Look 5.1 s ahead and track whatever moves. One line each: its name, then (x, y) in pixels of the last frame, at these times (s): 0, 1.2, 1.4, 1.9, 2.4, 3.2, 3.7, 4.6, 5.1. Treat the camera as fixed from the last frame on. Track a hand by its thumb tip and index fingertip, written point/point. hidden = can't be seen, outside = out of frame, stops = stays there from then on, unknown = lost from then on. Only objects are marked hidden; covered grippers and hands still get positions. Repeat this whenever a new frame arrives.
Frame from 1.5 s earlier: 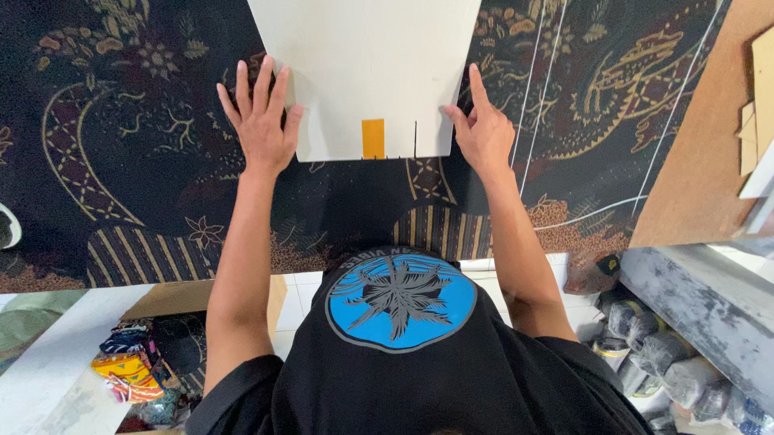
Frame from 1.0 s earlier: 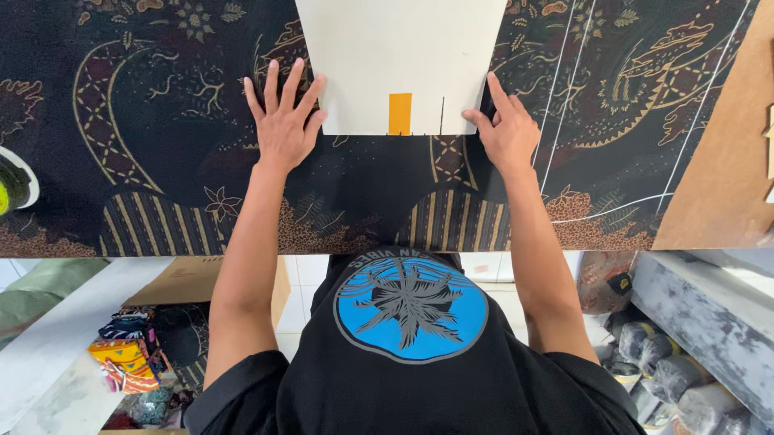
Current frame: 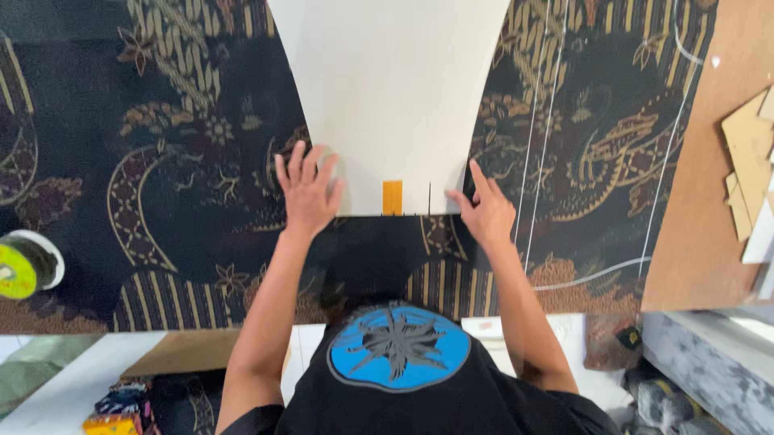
white paper sleeve pattern with orange tape: (388, 85) (398, 42) (397, 43) (393, 47) (403, 51) (392, 67) (368, 43) (361, 44) (396, 66)
left hand: (340, 178)/(335, 157) outside outside outside (399, 155)/(394, 125) (391, 159)/(389, 129) (373, 158)/(373, 130) (390, 158)/(375, 129) (394, 158)/(393, 128)
right hand: (449, 194)/(475, 160) (435, 178)/(457, 142) (435, 179)/(457, 142) (436, 181)/(458, 143) (437, 189)/(461, 153) (431, 171)/(451, 131) (378, 164)/(378, 115) (391, 174)/(390, 127) (450, 173)/(462, 137)

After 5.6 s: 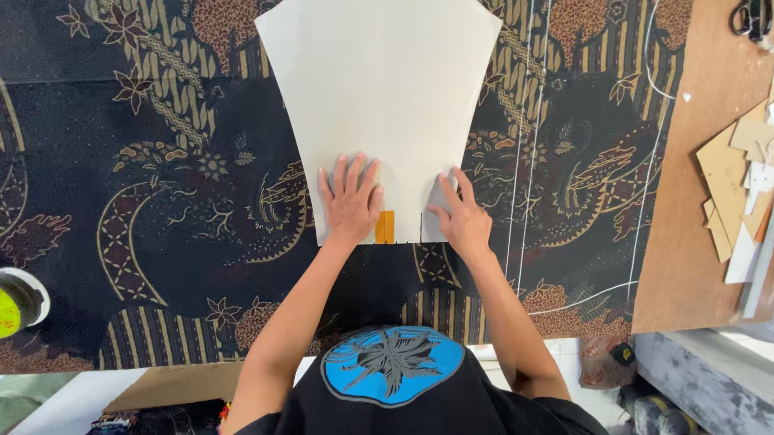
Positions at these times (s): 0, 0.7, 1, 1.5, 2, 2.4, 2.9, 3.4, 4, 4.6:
white paper sleeve pattern with orange tape: (382, 103) (376, 107) (401, 106) (425, 98) (390, 104) (380, 104) (388, 125) (392, 177) (381, 174) (381, 169)
left hand: (377, 188)/(374, 161) (310, 185)/(308, 171) (363, 205)/(359, 185) (440, 210)/(428, 203) (335, 212)/(333, 217) (347, 226)/(347, 202) (327, 225)/(322, 189) stops
right hand: (431, 208)/(443, 177) (429, 211)/(439, 180) (430, 209)/(439, 177) (441, 210)/(439, 186) (432, 208)/(442, 177) (431, 209)/(440, 176) (452, 197)/(471, 164) (450, 207)/(467, 174) (442, 205)/(458, 170) (444, 205)/(459, 169)

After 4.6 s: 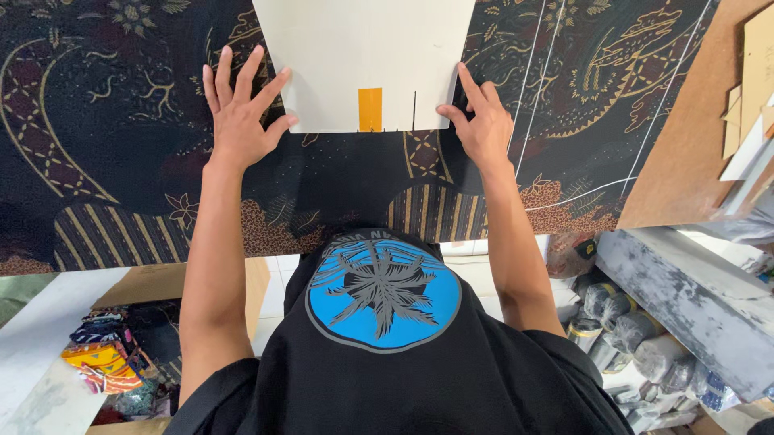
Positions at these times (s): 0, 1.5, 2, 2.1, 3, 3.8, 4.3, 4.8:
white paper sleeve pattern with orange tape: (366, 56) (366, 60) (365, 57) (366, 55) (364, 40) (366, 51) stops

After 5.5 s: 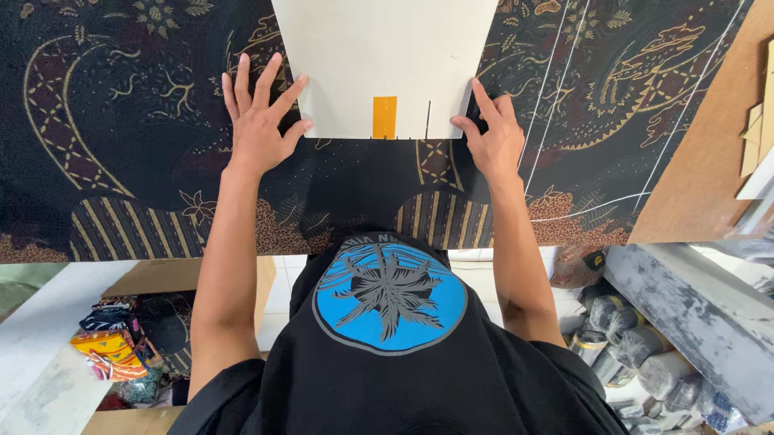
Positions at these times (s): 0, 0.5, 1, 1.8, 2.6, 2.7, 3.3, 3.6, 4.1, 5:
white paper sleeve pattern with orange tape: (385, 59) (385, 61) (385, 46) outside outside outside outside outside outside outside
left hand: (312, 124)/(306, 82) (313, 127)/(307, 84) (310, 127)/(305, 83) (310, 127)/(305, 81) (313, 126)/(306, 82) (313, 125)/(306, 80) (315, 124)/(307, 78) (313, 122)/(306, 77) (314, 120)/(307, 78) (387, 99)/(392, 64)
right hand: (452, 120)/(476, 81) (452, 122)/(476, 82) (452, 124)/(475, 85) (450, 130)/(472, 93) (451, 129)/(474, 92) (450, 128)/(473, 91) (450, 124)/(472, 89) (450, 125)/(473, 89) (451, 125)/(473, 89) (442, 105)/(464, 69)

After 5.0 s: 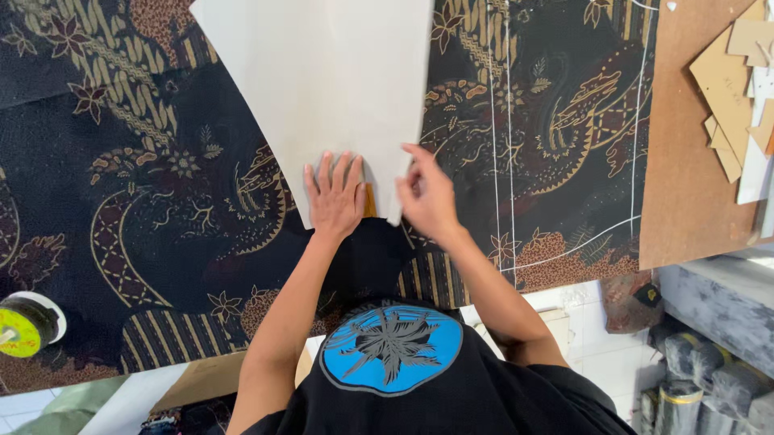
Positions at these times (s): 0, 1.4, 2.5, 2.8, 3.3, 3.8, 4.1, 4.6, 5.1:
white paper sleeve pattern with orange tape: (333, 94) (335, 90) (296, 98) (295, 99) (294, 100) (293, 101) (292, 100) (296, 98) (334, 92)
right hand: (400, 182)/(407, 151) (434, 170)/(446, 151) (340, 209)/(325, 164) (341, 212)/(326, 165) (342, 210)/(328, 166) (343, 209)/(328, 165) (344, 208)/(330, 165) (374, 196)/(368, 155) (434, 174)/(442, 139)

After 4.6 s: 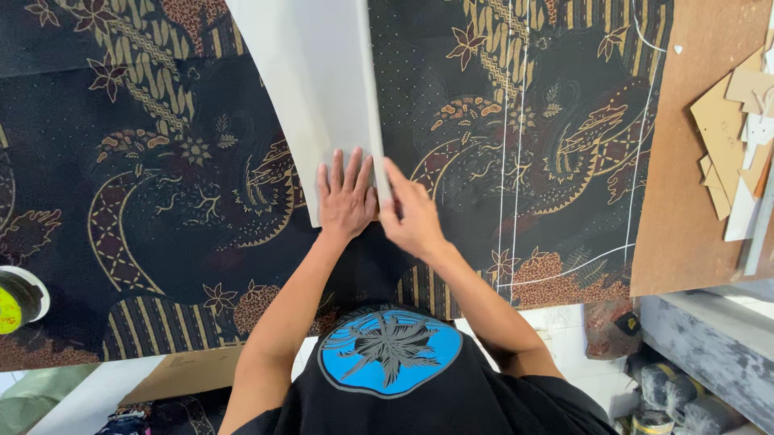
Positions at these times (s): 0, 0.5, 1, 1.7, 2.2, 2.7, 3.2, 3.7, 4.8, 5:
white paper sleeve pattern with orange tape: (324, 94) (360, 94) (366, 80) (367, 91) (371, 90) (411, 81) stops
left hand: (372, 189)/(367, 157) (368, 186)/(375, 158) (377, 184)/(382, 156) (374, 190)/(377, 160) (307, 170)/(289, 154) (417, 194)/(405, 151) (424, 192)/(413, 151) (412, 192)/(401, 154) (395, 191)/(384, 157) (394, 191)/(383, 156)
right hand: (387, 201)/(389, 160) (445, 188)/(457, 155) (430, 190)/(441, 153) (430, 185)/(447, 152) (424, 194)/(431, 161) (428, 192)/(426, 161) (433, 189)/(429, 161) (427, 193)/(427, 160) stops

